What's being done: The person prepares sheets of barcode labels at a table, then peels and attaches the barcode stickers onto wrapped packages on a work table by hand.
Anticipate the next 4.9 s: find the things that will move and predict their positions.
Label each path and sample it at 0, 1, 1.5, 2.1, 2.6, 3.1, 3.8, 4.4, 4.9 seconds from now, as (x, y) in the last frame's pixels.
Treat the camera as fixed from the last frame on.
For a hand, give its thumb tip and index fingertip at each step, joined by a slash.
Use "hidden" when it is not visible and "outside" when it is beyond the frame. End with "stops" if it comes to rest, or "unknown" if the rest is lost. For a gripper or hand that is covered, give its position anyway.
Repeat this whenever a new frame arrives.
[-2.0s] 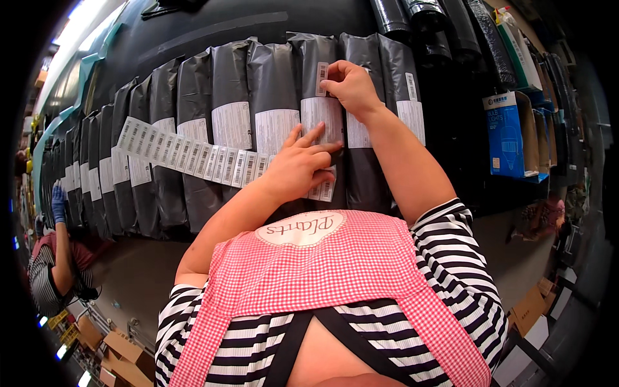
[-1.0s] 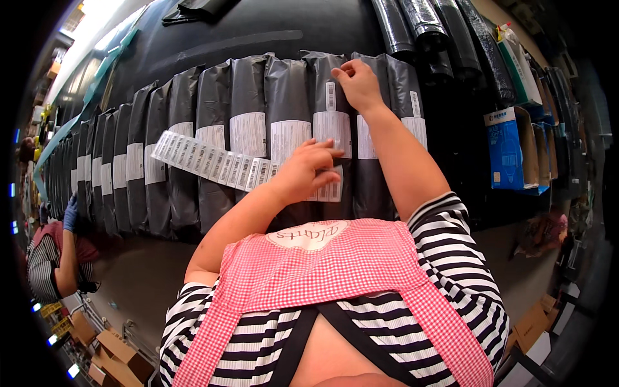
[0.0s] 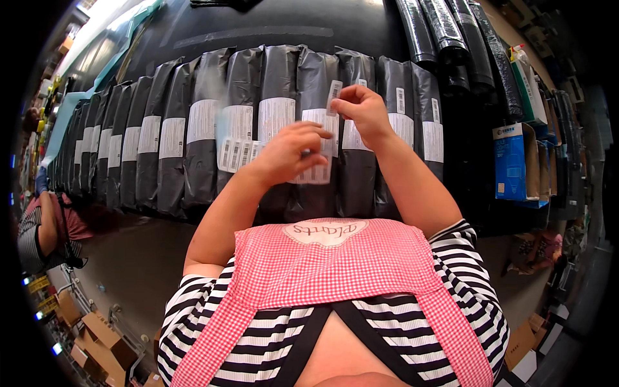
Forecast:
strip of barcode labels: (250, 155) (237, 151) (243, 154) (223, 153) (206, 168) (209, 165) (203, 169) (212, 159) (177, 158)
small barcode sticker: (334, 97) (321, 94) stops
small barcode sticker: hidden hidden hidden (301, 137) (274, 81) stops
small barcode sticker: hidden hidden hidden hidden hidden hidden hidden (270, 134) (240, 88)
left hand: (322, 158)/(314, 150) (323, 170)/(313, 165) (323, 168)/(313, 163) (293, 142)/(279, 141) (275, 160)/(266, 154) (282, 159)/(273, 156) (281, 156)/(274, 149) (261, 143)/(250, 139) (237, 168)/(227, 163)
right hand: (333, 102)/(337, 99) (318, 106)/(323, 96) (322, 78)/(338, 69) (306, 146)/(307, 138) (277, 87)/(280, 83) (277, 89)/(281, 84) (279, 73)/(292, 61) (277, 144)/(279, 135) (244, 94)/(247, 91)

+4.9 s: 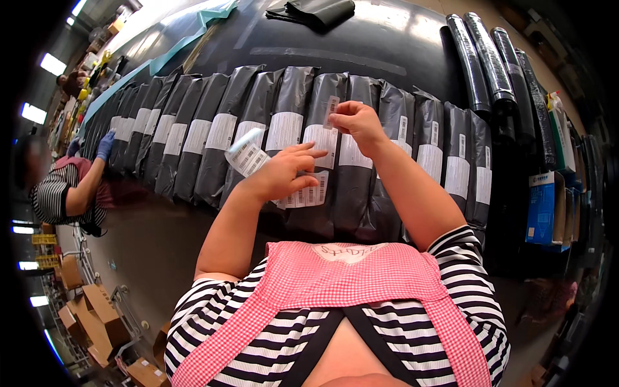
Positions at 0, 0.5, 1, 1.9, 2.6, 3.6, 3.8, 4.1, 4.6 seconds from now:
strip of barcode labels: (253, 162) (264, 167) (263, 169) (223, 157) (233, 163) (219, 158) (203, 159) (193, 174) (189, 174)
small barcode sticker: (332, 109) (326, 113) (325, 114) (319, 108) stops
small barcode sticker: hidden hidden hidden (291, 141) (294, 101) (285, 98) stops
small barcode sticker: hidden hidden hidden hidden hidden hidden (267, 141) (267, 144) (267, 107)
left hand: (314, 184)/(304, 177) (319, 191)/(310, 183) (319, 194)/(310, 185) (281, 150)/(269, 149) (282, 171)/(277, 166) (270, 155)/(262, 152) (257, 148)/(245, 149) (251, 155)/(245, 148) (239, 169)/(232, 167)
right hand: (330, 115)/(332, 113) (324, 118)/(328, 113) (320, 119)/(329, 98) (297, 151)/(299, 148) (296, 106)/(300, 101) (289, 98)/(298, 93) (261, 155)/(268, 147) (263, 156)/(267, 143) (263, 112)/(266, 111)

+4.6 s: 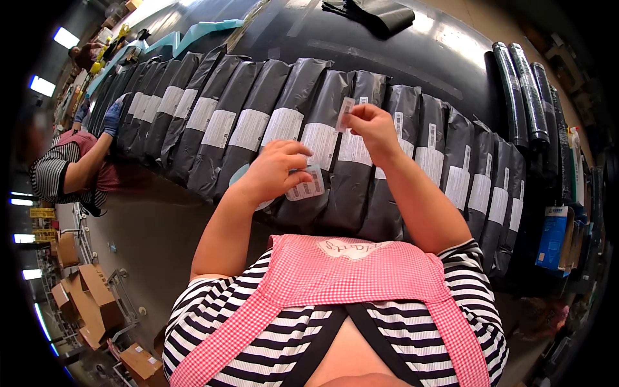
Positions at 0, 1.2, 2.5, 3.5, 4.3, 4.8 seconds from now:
strip of barcode labels: (246, 175) (261, 177) (235, 173) (243, 187) (229, 168) (232, 173)
small barcode sticker: (345, 113) (325, 111) (294, 98) stops
small barcode sticker: hidden hidden (280, 134) (299, 101) (292, 94) (292, 94)
left hand: (309, 177)/(299, 173) (317, 192)/(313, 185) (257, 138)/(246, 139) (278, 176)/(273, 171) (256, 137)/(248, 133) (247, 145)/(237, 146)
right hand: (342, 118)/(344, 117) (327, 114)/(341, 98) (282, 134)/(285, 135) (297, 111)/(305, 102) (260, 153)/(267, 144) (264, 145)/(268, 144)

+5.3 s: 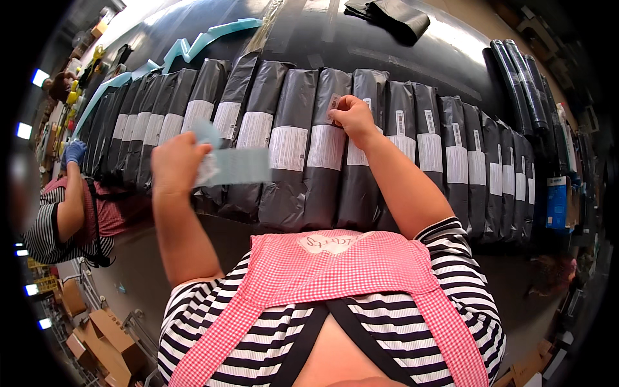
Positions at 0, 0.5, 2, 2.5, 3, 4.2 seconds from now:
strip of barcode labels: (224, 165) (249, 148) (254, 155) (254, 154) (221, 156) (228, 165)
small barcode sticker: (334, 106) (329, 112) (365, 110) stops
small barcode sticker: hidden hidden hidden hidden (294, 141) (291, 113)
left hand: (207, 148)/(192, 154) (300, 178)/(293, 170) (312, 180)/(302, 172) (312, 176)/(306, 168) (284, 147)/(271, 143) (285, 187)/(272, 180)
right hand: (329, 115)/(332, 111) (330, 117)/(332, 113) (328, 122)/(331, 114) (331, 94)/(347, 80) (291, 155)/(295, 144) (292, 119)/(295, 114)

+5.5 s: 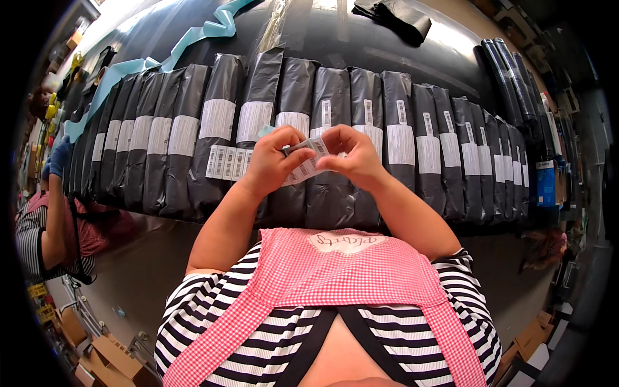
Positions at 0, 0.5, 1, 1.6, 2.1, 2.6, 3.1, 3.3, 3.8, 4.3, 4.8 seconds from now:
strip of barcode labels: (246, 164) (252, 149) (235, 155) (235, 166) (235, 167) (202, 153) (218, 164) (196, 160) (206, 164) stops
small barcode sticker: (319, 147) (314, 156) (295, 97) (296, 102) (296, 105) (288, 98) stops
small barcode sticker: hidden hidden hidden hidden hidden (277, 138) (270, 116) (262, 86) (263, 92) (262, 93) (247, 87)
left hand: (314, 155)/(298, 154) (291, 162)/(283, 159) (289, 170)/(282, 163) (288, 175)/(282, 168) (290, 177)/(282, 170) (263, 142)/(249, 144) (233, 143)/(222, 145) (248, 162)/(243, 155) (256, 171)/(254, 162) (255, 172)/(252, 164) (224, 139)/(217, 139)
right hand: (320, 150)/(320, 142) (317, 156)/(319, 152) (294, 104)/(296, 98) (298, 108)/(302, 102) (294, 91)/(311, 76) (276, 153)/(281, 141) (267, 113)/(270, 114) (261, 91)/(265, 88) (261, 97)/(265, 93) (261, 91)/(272, 70) (237, 132)/(245, 126)

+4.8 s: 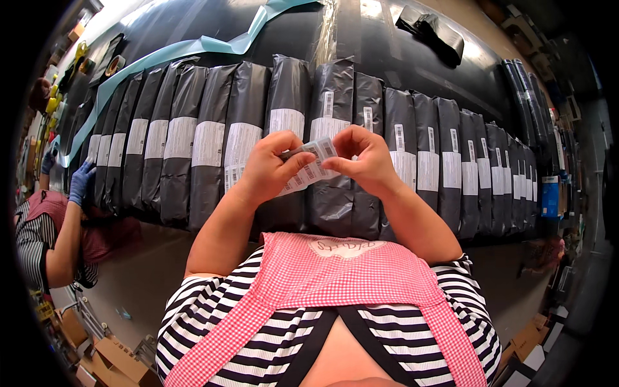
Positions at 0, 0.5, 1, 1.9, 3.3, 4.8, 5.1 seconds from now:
strip of barcode labels: (289, 183) (272, 195) (266, 198) (268, 197) (183, 224) (231, 196) (231, 198)
small barcode sticker: (327, 148) (315, 153) (299, 95) (287, 99) (290, 94) stops
small barcode sticker: hidden hidden hidden hidden (298, 122) (261, 110) (260, 113)
left hand: (314, 160)/(300, 158) (290, 165)/(276, 163) (295, 175)/(286, 168) (289, 176)/(284, 169) (186, 217)/(176, 218) (244, 185)/(238, 179) (244, 186)/(237, 180)
right hand: (329, 154)/(334, 147) (314, 158)/(316, 151) (295, 100)/(298, 93) (285, 98)/(305, 75) (291, 125)/(295, 123) (255, 121)/(265, 96) (261, 92)/(274, 74)

